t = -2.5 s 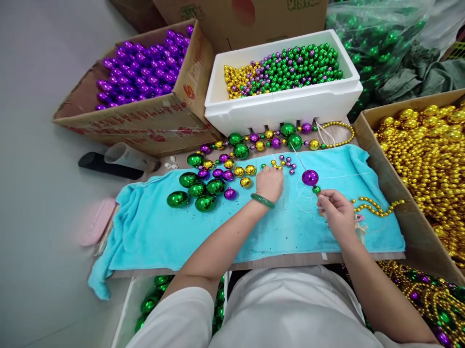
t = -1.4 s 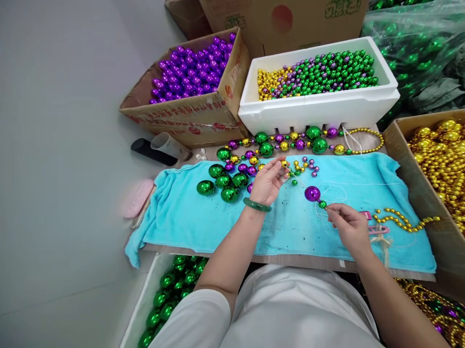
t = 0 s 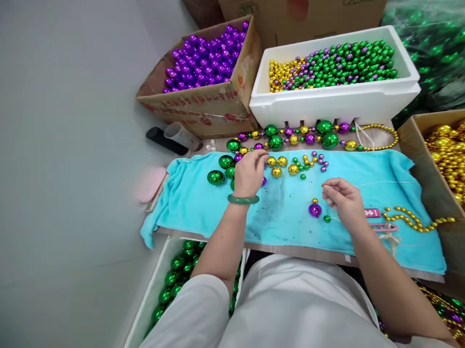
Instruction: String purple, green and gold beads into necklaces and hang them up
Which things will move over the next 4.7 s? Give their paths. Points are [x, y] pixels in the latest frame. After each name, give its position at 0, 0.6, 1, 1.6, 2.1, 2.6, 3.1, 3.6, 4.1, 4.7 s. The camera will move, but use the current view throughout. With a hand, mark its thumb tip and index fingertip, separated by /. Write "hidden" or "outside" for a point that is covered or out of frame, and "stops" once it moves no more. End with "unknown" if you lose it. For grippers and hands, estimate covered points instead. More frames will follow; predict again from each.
long needle with clear thread: [309, 177] [293, 191] [293, 193] [294, 196] [299, 194] [301, 192] [307, 190] [310, 194] [349, 156] [319, 175]
large green bead: [249, 173] [244, 180] [252, 174] [257, 174] [277, 177] [278, 175] [284, 176] [294, 183] [351, 172] [330, 185]
left hand: [268, 159]/[271, 158] [243, 178]/[243, 172] [260, 178]/[250, 163] [268, 183]/[255, 164] [283, 186]/[275, 168] [286, 187]/[280, 168] [292, 187]/[277, 162] [307, 199]/[291, 171] [322, 171]/[321, 170] [297, 150]/[304, 149]
right hand: [324, 187]/[324, 188] [312, 207]/[312, 208] [314, 210]/[313, 212] [316, 211]/[314, 213] [314, 206]/[311, 209] [316, 204]/[314, 207] [319, 201]/[318, 203] [317, 202]/[316, 203] [352, 189]/[353, 189] [341, 198]/[340, 200]

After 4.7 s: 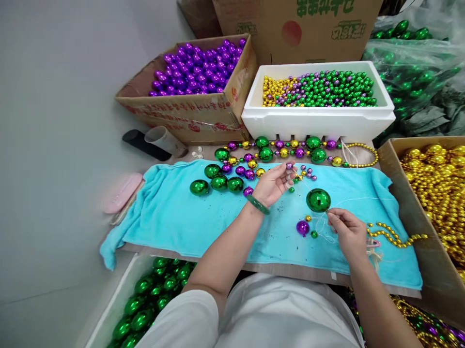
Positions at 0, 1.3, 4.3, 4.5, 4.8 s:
long needle with clear thread: [308, 189] [269, 159] hidden [238, 147] [246, 129]
large green bead: [318, 200] [288, 208] [285, 218] [293, 214] [281, 221]
small purple bead: [289, 166] [291, 201] [292, 212] [295, 210] [288, 207]
left hand: [287, 165]/[294, 164] [278, 168]/[279, 169] unknown
right hand: [329, 214]/[328, 215] [305, 211]/[301, 199] [305, 200]/[309, 203] [288, 192]/[294, 194] [295, 176]/[299, 181]

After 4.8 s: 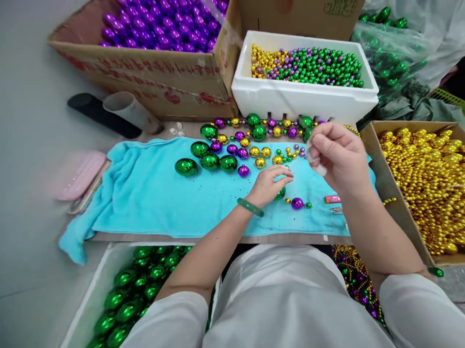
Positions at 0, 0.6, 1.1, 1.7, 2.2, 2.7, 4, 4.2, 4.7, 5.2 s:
long needle with clear thread: [265, 79] [294, 150] [305, 176] [298, 176] [300, 176] [299, 176] [301, 165] [301, 169] [293, 170] [292, 170]
small purple bead: [288, 178] [275, 178] stops
medium gold bead: [260, 162] [272, 151] [282, 141] [268, 141] [278, 147] [281, 149] [314, 172] [316, 175] [308, 177] [306, 179]
small green bead: hidden [286, 166] [286, 166] [286, 166] [286, 166] [286, 166] [287, 163] [285, 152] [270, 149] [270, 149]
left hand: [291, 177]/[293, 177] [269, 159]/[273, 155] [280, 142]/[281, 142] [262, 141]/[265, 142] [276, 156]/[269, 139] [278, 158]/[275, 145] [288, 168]/[290, 167] [284, 155]/[286, 153] [268, 150]/[273, 145] [267, 151]/[271, 149]
right hand: [313, 133]/[312, 141] [390, 153]/[390, 156] [327, 187]/[325, 187] [315, 191]/[312, 192] [316, 188]/[312, 190] [315, 188]/[313, 190] [319, 183]/[317, 185] [321, 185]/[318, 187] [315, 187]/[314, 189] [313, 187]/[312, 190]

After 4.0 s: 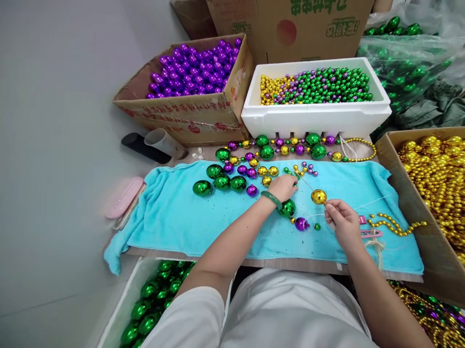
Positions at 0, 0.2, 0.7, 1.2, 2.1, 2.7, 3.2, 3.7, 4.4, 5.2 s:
long needle with clear thread: [308, 186] [308, 190] [300, 190] [299, 191] [310, 187] [289, 194] [288, 195] [292, 197] [292, 198] [287, 202]
medium gold bead: [319, 196] [321, 199] [313, 201] [312, 203] [320, 199] [306, 206] [306, 207] [307, 206] [309, 208] [304, 211]
small green bead: [295, 183] [291, 173] [276, 172] [276, 172] [314, 191] [299, 200] [297, 200] [298, 200] [300, 202] [295, 205]
medium purple bead: [252, 191] [252, 191] hidden hidden hidden [259, 182] [261, 181] [273, 186] [276, 188] [272, 190]
left hand: [297, 188]/[298, 186] [291, 176]/[293, 173] [273, 172]/[278, 167] [272, 174]/[277, 171] [261, 189]/[259, 187] [252, 176]/[260, 172] [254, 178]/[258, 175] [273, 188]/[269, 181] [274, 190]/[274, 180] [264, 195]/[265, 185]
right hand: [327, 206]/[326, 207] [329, 208]/[328, 210] [324, 210]/[323, 212] [321, 210]/[322, 212] [327, 208]/[327, 209] [317, 213]/[316, 215] [316, 213]/[316, 216] [317, 213]/[317, 216] [317, 215]/[317, 217] [310, 218]/[311, 220]

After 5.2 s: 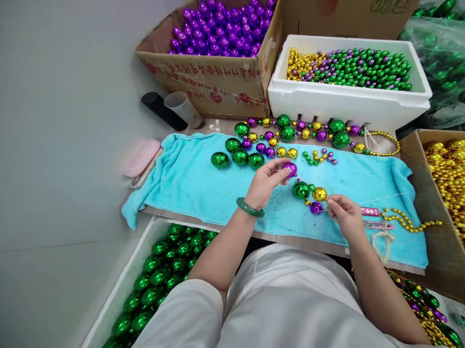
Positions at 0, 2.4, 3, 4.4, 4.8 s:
long needle with clear thread: [305, 183] hidden hidden [322, 161] [404, 126]
medium gold bead: [320, 194] [286, 204] [286, 204] [314, 212] [323, 209]
small green bead: [312, 188] [329, 216] stops
medium purple bead: [289, 170] [267, 194] [267, 194] [312, 202] [328, 228]

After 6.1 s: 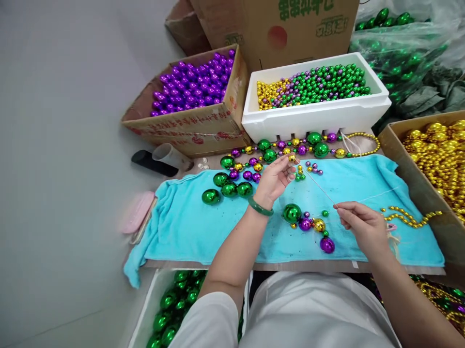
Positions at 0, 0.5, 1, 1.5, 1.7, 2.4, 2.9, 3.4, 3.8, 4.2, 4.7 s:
long needle with clear thread: [318, 186] [311, 189] [307, 178] [312, 173] [299, 204] [289, 215] [292, 212] [290, 213] [298, 220] [244, 201] [209, 178]
small gold bead: [292, 158] [282, 161] [325, 202] [331, 199] [316, 214] [308, 220] [306, 220] [306, 221] [302, 222] [291, 217] hidden
large green bead: [245, 189] [245, 189] [245, 192] [246, 196] [254, 195] [243, 198] [261, 206] [260, 210] [280, 222] [273, 214] [277, 245]
left hand: [289, 159]/[293, 156] [281, 164]/[283, 159] [264, 175]/[265, 174] [257, 198]/[247, 187] [251, 192]/[254, 189] [233, 191]/[250, 191] [254, 208]/[262, 193] [251, 212]/[263, 195] [278, 230]/[280, 201] [249, 199]/[262, 199] [222, 183]/[240, 180]
right hand: [338, 210]/[334, 209] [331, 212]/[329, 213] [328, 210]/[326, 208] [333, 208]/[332, 205] [322, 220]/[322, 219] [314, 226]/[313, 226] [309, 225]/[310, 224] [309, 225]/[309, 225] [305, 227]/[307, 225] [291, 225]/[289, 212] [263, 218]/[267, 219]

